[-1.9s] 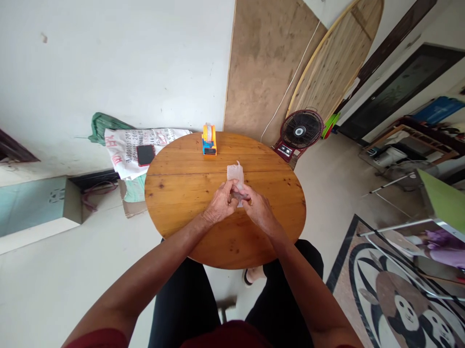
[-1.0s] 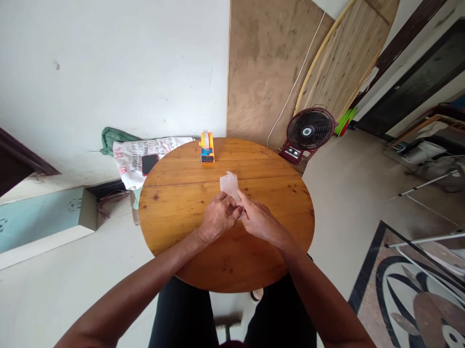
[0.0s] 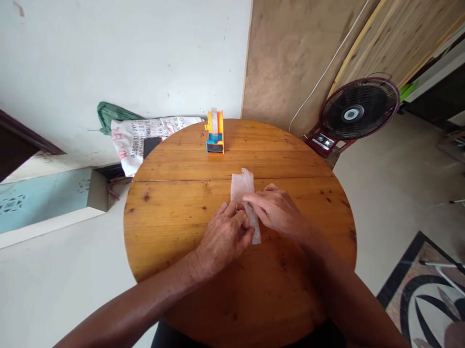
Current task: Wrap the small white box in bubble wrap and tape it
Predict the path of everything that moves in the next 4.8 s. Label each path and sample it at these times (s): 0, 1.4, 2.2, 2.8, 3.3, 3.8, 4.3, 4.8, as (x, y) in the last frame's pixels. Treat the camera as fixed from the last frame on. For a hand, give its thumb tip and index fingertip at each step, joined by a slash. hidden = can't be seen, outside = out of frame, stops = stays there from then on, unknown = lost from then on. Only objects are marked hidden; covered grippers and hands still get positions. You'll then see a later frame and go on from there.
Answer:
sheet of bubble wrap: (245, 203) (244, 202) (242, 201) (244, 202) (245, 203) (247, 210) (248, 221) (249, 235)
left hand: (247, 227)/(244, 229) (250, 227)/(247, 234) (248, 226)/(252, 220) (246, 227)/(250, 222) (246, 225)/(247, 220) (242, 224)/(236, 215) (241, 222)/(235, 208) (237, 225)/(238, 223)
right hand: (253, 202)/(248, 212) (240, 195)/(246, 193) (240, 191)/(248, 196) (243, 194)/(241, 187) (245, 201)/(240, 193) (248, 214)/(246, 195) (251, 232)/(256, 226) (250, 249)/(247, 234)

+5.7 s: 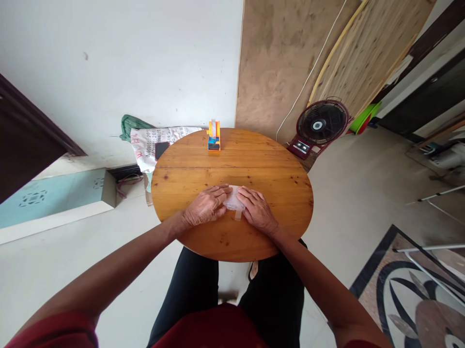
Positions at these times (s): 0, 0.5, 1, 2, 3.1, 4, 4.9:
sheet of bubble wrap: (234, 199) (234, 196) (232, 185) (229, 187) (233, 186) (233, 191) (232, 194)
left hand: (225, 205)/(233, 197) (225, 202)/(231, 194) (232, 182)/(231, 181) (233, 180)/(235, 181) (236, 187)/(239, 178) (236, 192)/(242, 183) (236, 193)/(239, 187)
right hand: (244, 206)/(234, 196) (245, 202)/(234, 193) (240, 183)/(237, 178) (237, 188)/(232, 180) (238, 186)/(242, 173) (243, 182)/(241, 177) (238, 188)/(234, 191)

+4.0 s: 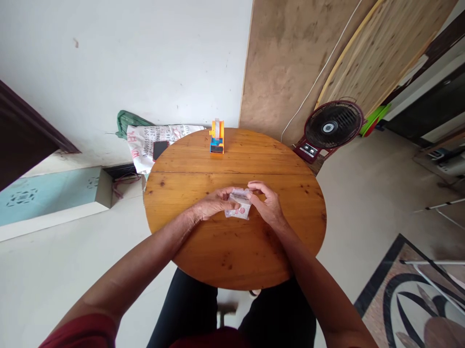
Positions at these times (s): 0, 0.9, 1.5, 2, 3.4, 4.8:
sheet of bubble wrap: (238, 204) (237, 209) (234, 204) (237, 200) (244, 195) (244, 195)
small white box with red logo: (238, 209) (237, 209) (234, 206) (238, 199) (245, 194) (244, 194)
left hand: (242, 208)/(248, 195) (242, 209)/(245, 199) (240, 200)/(243, 194) (238, 193)/(241, 189) (240, 196)/(240, 177) (241, 203)/(240, 179)
right hand: (249, 194)/(248, 188) (244, 201)/(239, 205) (240, 212)/(238, 200) (243, 213)/(247, 182) (245, 204)/(249, 180) (250, 204)/(250, 180)

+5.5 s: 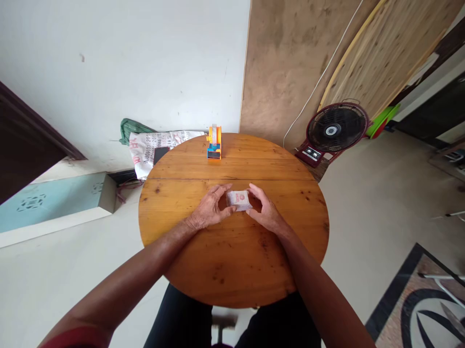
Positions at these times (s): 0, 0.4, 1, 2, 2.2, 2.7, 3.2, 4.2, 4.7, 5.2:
sheet of bubble wrap: (238, 200) (238, 202) (239, 203) (238, 204) (238, 204) (237, 203) (238, 203) (238, 203) (242, 205) (240, 210)
small white box with red logo: (239, 199) (239, 201) (239, 202) (239, 202) (239, 202) (239, 202) (239, 202) (239, 202) (241, 211) (237, 221)
left hand: (236, 208)/(233, 186) (233, 208)/(234, 188) (232, 209)/(233, 187) (223, 193)/(226, 188) (223, 193)/(225, 190) (228, 196)/(228, 194) (230, 196)/(230, 195) (233, 198)/(231, 191) (239, 213)/(237, 189) (235, 205)/(240, 191)
right hand: (249, 211)/(249, 185) (247, 210)/(247, 187) (248, 205)/(247, 191) (255, 181)/(252, 177) (252, 181)/(251, 183) (244, 198)/(244, 191) (244, 194)/(243, 194) (246, 192)/(242, 196) (253, 185)/(251, 188) (259, 178)/(257, 181)

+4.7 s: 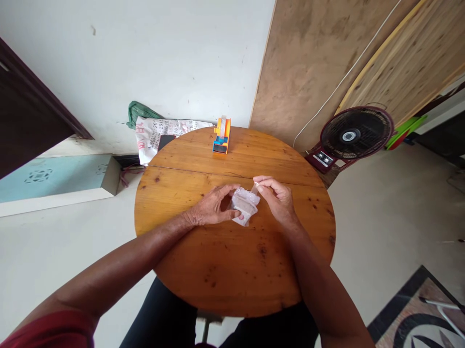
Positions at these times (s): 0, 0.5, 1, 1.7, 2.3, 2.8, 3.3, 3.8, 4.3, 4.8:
sheet of bubble wrap: (244, 206) (242, 211) (241, 212) (240, 200) (242, 195) (243, 195) (241, 195) (242, 192) (242, 188) (241, 187)
small white box with red logo: (242, 213) (237, 223) hidden hidden (241, 210) (237, 207) (237, 207) (239, 204) (243, 203) (242, 200)
left hand: (240, 214)/(241, 188) (237, 206)/(243, 190) (234, 202)/(240, 196) (229, 198)/(238, 185) (229, 195)/(236, 182) (227, 189)/(227, 182) (233, 197)/(231, 190) (222, 185)/(219, 187) (213, 185)/(214, 179) (214, 183)/(214, 177)
right hand: (259, 186)/(256, 189) (266, 180)/(264, 182) (271, 177)/(269, 176) (246, 193)/(247, 194) (256, 188)/(255, 192) (257, 185)/(252, 186) (260, 182)/(256, 185) (264, 180)/(262, 183) (269, 178)/(268, 182) (269, 180)/(267, 185)

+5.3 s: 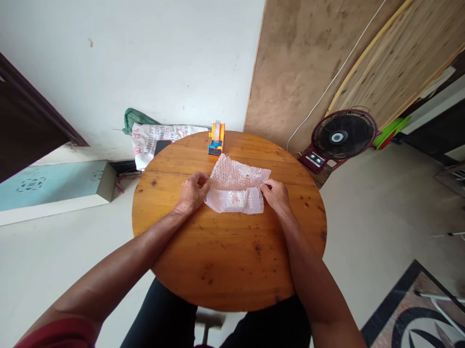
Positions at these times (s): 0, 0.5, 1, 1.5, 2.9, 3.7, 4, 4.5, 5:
sheet of bubble wrap: (236, 187) (235, 188) (236, 189) (238, 198) (232, 204) stops
left hand: (210, 184)/(208, 182) (212, 186)/(214, 184) (225, 200)/(225, 193) (218, 192)/(222, 188) (226, 223)/(228, 188) (226, 225)/(228, 189) (226, 225)/(228, 189) (226, 226)/(228, 190) (226, 212)/(237, 188)
right hand: (262, 185)/(261, 189) (261, 187)/(260, 188) (256, 185)/(249, 181) (247, 207)/(246, 222) (257, 192)/(257, 194) (255, 193)/(252, 187) (254, 192)/(253, 187) (238, 205)/(235, 190) (238, 209)/(240, 201)

